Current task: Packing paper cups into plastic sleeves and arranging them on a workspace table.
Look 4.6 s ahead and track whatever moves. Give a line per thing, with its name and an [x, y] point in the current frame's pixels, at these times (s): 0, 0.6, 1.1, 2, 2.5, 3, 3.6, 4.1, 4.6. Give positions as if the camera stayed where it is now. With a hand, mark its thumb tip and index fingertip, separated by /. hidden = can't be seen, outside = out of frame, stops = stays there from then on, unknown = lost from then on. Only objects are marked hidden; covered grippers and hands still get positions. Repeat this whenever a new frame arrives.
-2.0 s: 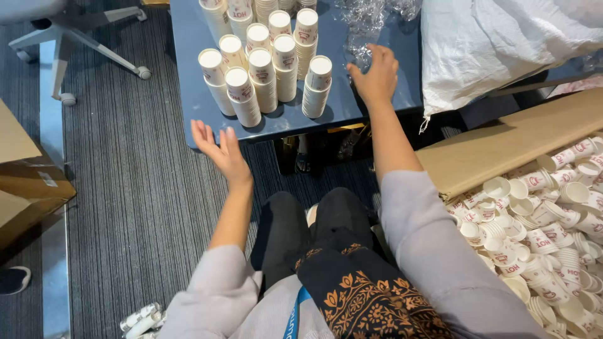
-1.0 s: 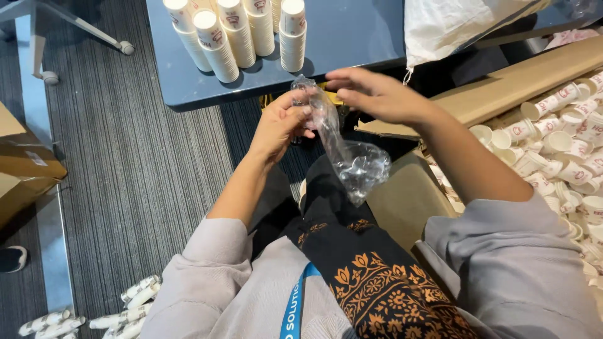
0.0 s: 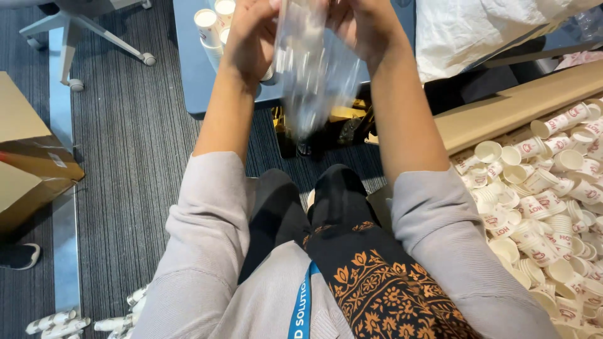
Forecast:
stack of white paper cups: [311, 37] [311, 37] [311, 37] [323, 46] [379, 47] [395, 80] [352, 111] [342, 120] [336, 111]
clear plastic sleeve: [313, 68] [334, 12] [329, 29] [332, 49] [385, 55] [395, 87] [353, 113] [342, 123] [335, 117]
left hand: [281, 5]/[288, 4] [303, 22]/[306, 33] [308, 58]/[307, 67] [316, 87]/[315, 76] [339, 83]/[342, 73] [357, 97]/[358, 88] [360, 136]/[348, 84] [363, 126]/[359, 87] [331, 80]/[344, 90]
right hand: [324, 3]/[319, 19] [342, 27]/[336, 26] [336, 51]/[342, 45] [341, 79]/[340, 71] [354, 85]/[355, 79] [370, 102]/[355, 94] [361, 114]/[362, 126] [344, 127]/[351, 116] [343, 136]/[353, 89]

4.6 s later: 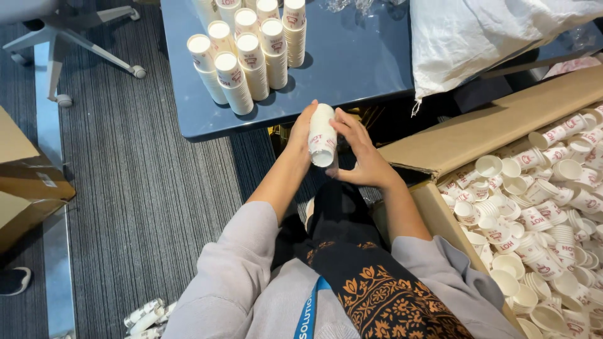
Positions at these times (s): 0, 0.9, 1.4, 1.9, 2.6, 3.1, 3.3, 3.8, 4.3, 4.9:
stack of white paper cups: [322, 135] outside outside hidden hidden hidden hidden hidden hidden hidden
stack of white paper cups: [234, 84] [234, 84] [234, 84] [234, 84] [234, 84] [234, 84] [234, 84] [234, 84] [234, 84] [234, 96]
clear plastic sleeve: [322, 137] outside outside hidden hidden hidden hidden hidden hidden hidden
clear plastic sleeve: hidden hidden [381, 9] [310, 124] [316, 183] [295, 196] [256, 188] [265, 81] [241, 77] [237, 76]
left hand: [316, 100]/[329, 108] [321, 135]/[319, 106] [327, 128]/[322, 97] [320, 138]/[314, 128] [266, 172]/[273, 142] [255, 162]/[259, 157] [248, 146]/[255, 143] [218, 62]/[221, 61] [215, 71]/[219, 66] [223, 91]/[230, 92]
right hand: [330, 161]/[338, 114] [300, 10]/outside [384, 22]/[385, 28] [328, 160]/[340, 130] [303, 151]/[305, 140] [290, 140]/[276, 131] [274, 153]/[263, 149] [255, 77]/[254, 68] [252, 75]/[252, 69] [254, 92]/[252, 86]

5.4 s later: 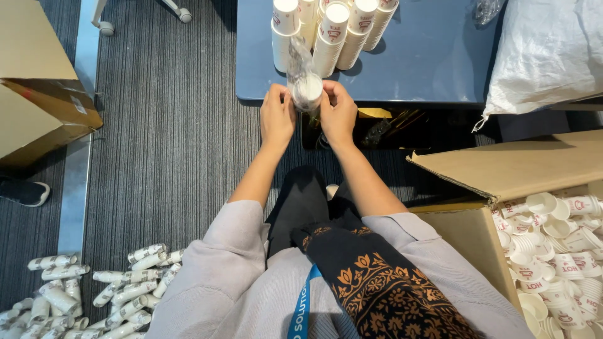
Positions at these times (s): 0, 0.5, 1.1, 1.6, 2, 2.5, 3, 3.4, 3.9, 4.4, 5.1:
stack of white paper cups: [307, 91] [306, 129] [296, 136] [332, 151] [330, 131] [316, 148] [356, 135] [383, 112] [410, 12] outside outside
clear plastic sleeve: [303, 77] [300, 138] [290, 137] [329, 147] [329, 125] [314, 152] [357, 136] [382, 112] [411, 9] outside outside
clear plastic sleeve: hidden hidden hidden hidden hidden hidden hidden hidden hidden outside [424, 61]
left hand: [291, 91]/[285, 92] [302, 92]/[305, 94] [332, 111]/[331, 105] [337, 102]/[338, 90] [342, 153]/[323, 100] [330, 156]/[324, 118] [322, 101]/[329, 107] [344, 114]/[361, 117] [313, 106]/[333, 106] [313, 116]/[324, 111] [336, 131]/[337, 112]
right hand: [322, 91]/[321, 84] [337, 96]/[335, 90] [341, 106]/[341, 100] [325, 139]/[329, 98] [334, 112]/[340, 106] [319, 139]/[322, 116] [347, 153]/[381, 124] [348, 120]/[374, 98] [393, 23]/[424, 7] [432, 9]/outside [408, 97]/[425, 85]

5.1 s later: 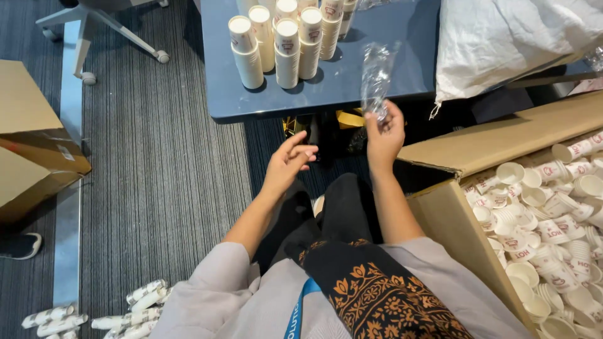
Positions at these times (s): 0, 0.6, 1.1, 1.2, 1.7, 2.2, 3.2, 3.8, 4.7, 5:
clear plastic sleeve: [378, 80] [302, 161] [289, 161] [290, 161] [293, 165] [287, 166] [272, 104] [259, 49] [255, 50] [229, 44]
left hand: [308, 153]/[308, 135] [271, 146]/[267, 142] [260, 152]/[258, 132] [260, 153]/[258, 131] [265, 157]/[264, 136] [257, 140]/[254, 122] [224, 69]/[220, 56] [231, 27]/[243, 31] [231, 40]/[236, 32] [231, 55]/[238, 51]
right hand: [370, 113]/[384, 101] [321, 185]/[333, 180] [331, 172]/[328, 157] [332, 169]/[335, 160] [326, 163]/[333, 159] [334, 188]/[333, 180] [263, 102]/[267, 88] [245, 92]/[260, 69] [241, 101]/[258, 69] [237, 110]/[256, 71]

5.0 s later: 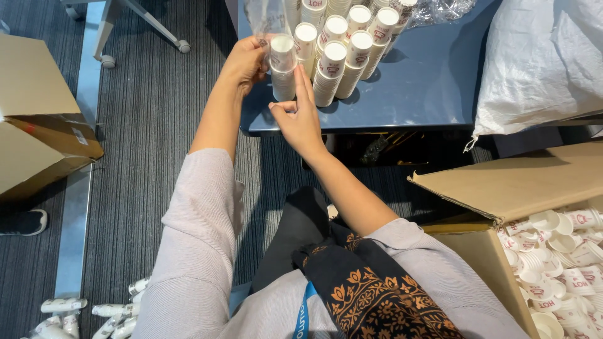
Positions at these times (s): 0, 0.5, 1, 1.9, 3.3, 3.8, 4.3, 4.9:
stack of white paper cups: [283, 68] [290, 81] [290, 91] [286, 150] [298, 121] [326, 132] [334, 134] [360, 135]
clear plastic sleeve: [273, 33] [295, 60] [291, 74] [258, 144] [282, 109] [319, 124] [327, 127] [355, 127]
left hand: [272, 44]/[280, 40] [277, 86]/[280, 80] [277, 115]/[277, 102] [299, 134]/[307, 122] [332, 142]/[340, 132] [346, 158]/[360, 156] [344, 155]/[360, 160] [393, 177]/[374, 151]
right hand: [275, 105]/[300, 64] [283, 136]/[307, 98] [289, 135]/[304, 113] [327, 161]/[329, 132] [345, 159]/[349, 156] [354, 167]/[360, 167] [353, 185]/[355, 175] [394, 173]/[407, 171]

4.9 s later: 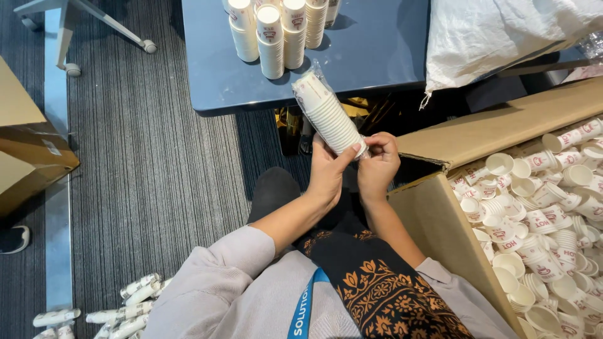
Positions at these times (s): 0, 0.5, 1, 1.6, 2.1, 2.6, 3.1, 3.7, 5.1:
stack of white paper cups: [329, 115] [321, 129] [337, 126] [376, 33] [345, 8] stops
clear plastic sleeve: [326, 110] [318, 126] [338, 125] [377, 30] [345, 8] stops
clear plastic sleeve: hidden hidden hidden outside outside outside [390, 74] [357, 177] [344, 144]
left hand: [355, 146]/[336, 124] [357, 150]/[349, 123] [348, 138]/[336, 111] [283, 113]/[276, 97] [273, 115]/[257, 90] [279, 120]/[262, 92] [304, 120]/[319, 127] [316, 155]/[322, 139] [285, 115]/[286, 113]
right hand: [359, 144]/[370, 141] [368, 140]/[351, 127] [340, 146]/[360, 118] [357, 50]/[378, 46] [354, 18]/outside [361, 34]/[380, 28] [382, 105]/[383, 98] [344, 141]/[335, 128] [314, 116]/[303, 105]

